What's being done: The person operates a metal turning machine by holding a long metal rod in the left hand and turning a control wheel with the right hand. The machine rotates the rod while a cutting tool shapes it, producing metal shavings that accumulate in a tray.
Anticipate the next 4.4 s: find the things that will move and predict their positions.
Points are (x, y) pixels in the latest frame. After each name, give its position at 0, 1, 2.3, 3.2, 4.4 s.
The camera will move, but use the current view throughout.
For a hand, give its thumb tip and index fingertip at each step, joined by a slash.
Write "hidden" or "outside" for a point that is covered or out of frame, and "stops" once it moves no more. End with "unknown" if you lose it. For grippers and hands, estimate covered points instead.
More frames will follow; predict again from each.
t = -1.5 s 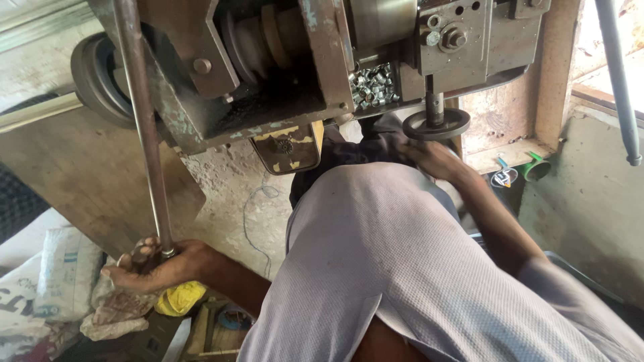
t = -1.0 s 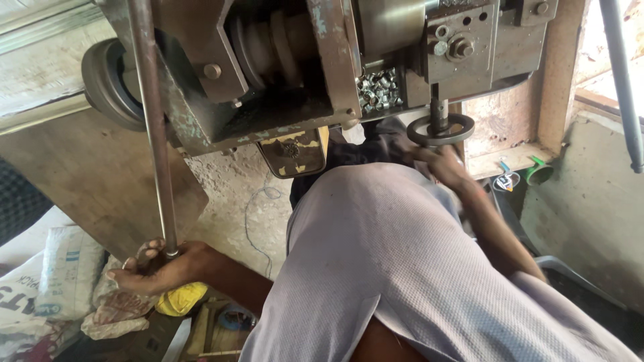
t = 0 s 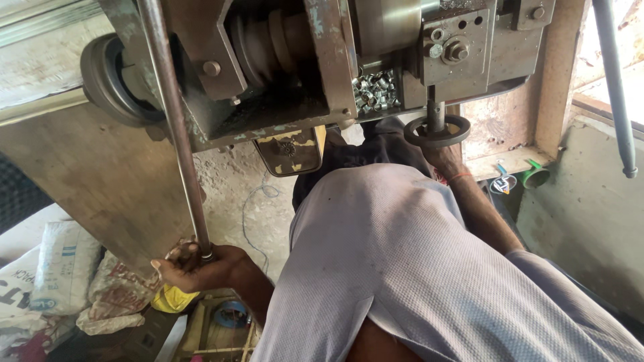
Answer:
long metal lever rod: (178, 128) (153, 121) (148, 123) (154, 124) (180, 127)
left hand: (151, 268)/(175, 257) (107, 279)/(133, 262) (107, 274)/(131, 263) (111, 275)/(130, 262) (166, 278)/(178, 254)
right hand: (416, 136)/(419, 126) (403, 143)/(401, 136) (479, 133)/(444, 136) (413, 141)/(409, 150) (438, 140)/(444, 128)

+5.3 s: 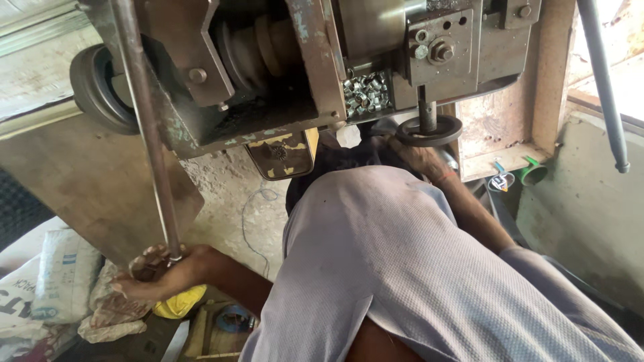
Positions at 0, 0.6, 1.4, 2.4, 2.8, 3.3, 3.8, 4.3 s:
long metal lever rod: (150, 132) (138, 135) (140, 135) (139, 130) (156, 131) (147, 132) (135, 138) (133, 136)
left hand: (113, 289)/(128, 268) (99, 282)/(114, 268) (101, 282)/(121, 267) (103, 280)/(106, 264) (159, 276)/(147, 259) (159, 263)/(129, 278) (105, 289)/(120, 272) (100, 282)/(108, 263)
right hand: (392, 143)/(389, 138) (398, 153)/(397, 147) (475, 125)/(441, 142) (416, 154)/(409, 149) (417, 154)/(408, 150) (397, 145)/(390, 135) (413, 151)/(407, 140) (426, 150)/(420, 149)

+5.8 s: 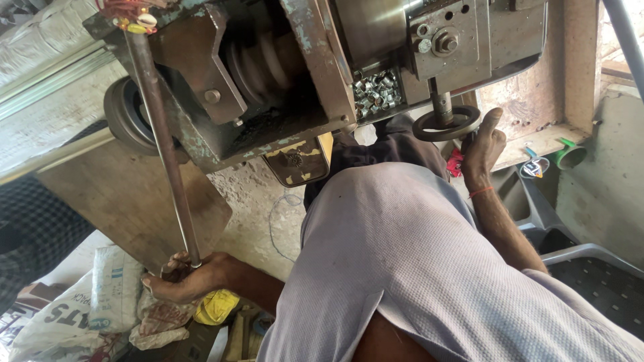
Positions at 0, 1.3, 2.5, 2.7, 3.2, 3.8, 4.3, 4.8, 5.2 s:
long metal lever rod: (165, 148) (164, 144) (183, 145) (175, 149) (168, 155) (188, 145) (185, 144) (165, 153) (164, 154)
left hand: (143, 284)/(157, 269) (143, 292)/(151, 272) (201, 264)/(174, 269) (159, 292)/(157, 273) (145, 294)/(149, 276) (217, 261)/(191, 269) (201, 269)/(185, 265) (141, 290)/(151, 281) (137, 289)/(154, 275)
right hand: (501, 113)/(471, 144) (456, 126)/(448, 125) (461, 127)/(471, 129) (465, 126)/(473, 122) (471, 124)/(480, 131) (463, 128)/(473, 132) (464, 129)/(474, 132) (434, 132)/(435, 130) (450, 152)/(440, 154)

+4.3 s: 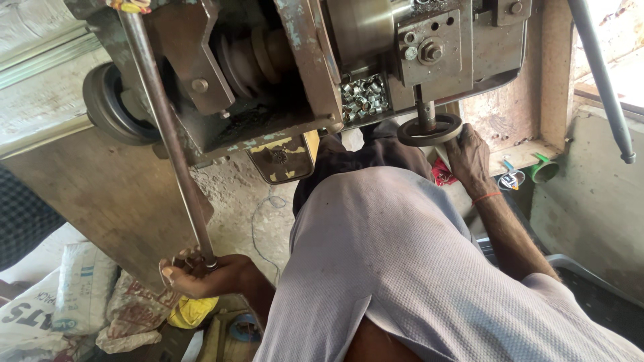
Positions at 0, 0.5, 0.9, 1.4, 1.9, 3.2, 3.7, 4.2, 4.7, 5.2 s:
long metal lever rod: (170, 139) (149, 147) (148, 148) (147, 148) (147, 145) (281, 82) (319, 70) (143, 144) (150, 143) (144, 144)
dark metal handwheel: (430, 130) (434, 133) (432, 133) (432, 132) (432, 131) (514, 186) (527, 206) (423, 132) stops
left hand: (183, 265)/(166, 261) (119, 287)/(129, 278) (115, 286)/(133, 272) (117, 285)/(133, 272) (120, 283)/(139, 268) (182, 156)/(178, 149) (207, 131)/(207, 122) (120, 292)/(117, 271) (119, 288)/(123, 268) (113, 284)/(116, 268)
right hand: (448, 133)/(457, 137) (419, 136)/(421, 134) (434, 155)/(425, 157) (408, 148)/(404, 141) (461, 132)/(431, 139) (566, 194)/(537, 186) (490, 175)/(477, 176) (400, 152)/(402, 152) (405, 149)/(405, 148) (418, 142)/(409, 151)

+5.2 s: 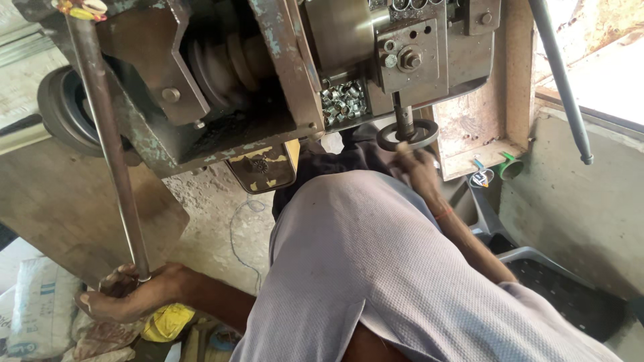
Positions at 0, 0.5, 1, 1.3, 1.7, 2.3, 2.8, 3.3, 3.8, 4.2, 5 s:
left hand: (82, 302)/(84, 285) (86, 299)/(86, 282) (87, 300)/(82, 285) (112, 286)/(81, 303) (85, 298)/(85, 296) (81, 300)/(86, 282) (89, 303)/(90, 279) (85, 298)/(89, 280) (103, 296)/(83, 299) (86, 299)/(85, 288) (122, 265)/(87, 295)
right hand: (398, 144)/(390, 153) (460, 120)/(431, 148) (408, 131)/(405, 128) (399, 157)/(395, 150) (388, 150)/(386, 146) (439, 134)/(414, 145) (434, 132)/(417, 146) (408, 152)/(401, 154) (391, 152)/(387, 147) (390, 145)/(390, 144) (404, 146)/(403, 154)

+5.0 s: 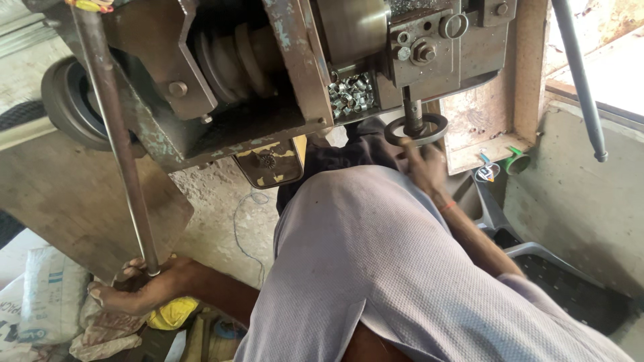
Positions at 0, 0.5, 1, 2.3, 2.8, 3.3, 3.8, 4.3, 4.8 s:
left hand: (126, 263)/(92, 294) (111, 285)/(87, 291) (99, 286)/(73, 308) (106, 291)/(90, 287) (124, 297)/(103, 297) (93, 296)/(95, 278) (107, 286)/(94, 288) (111, 285)/(87, 310) (118, 279)/(86, 294)
right hand: (408, 141)/(407, 149) (396, 151)/(397, 147) (397, 146)/(397, 136) (392, 140)/(389, 137) (408, 131)/(401, 127) (420, 130)/(418, 126) (465, 116)/(433, 126) (472, 114)/(444, 141) (429, 130)/(424, 120)

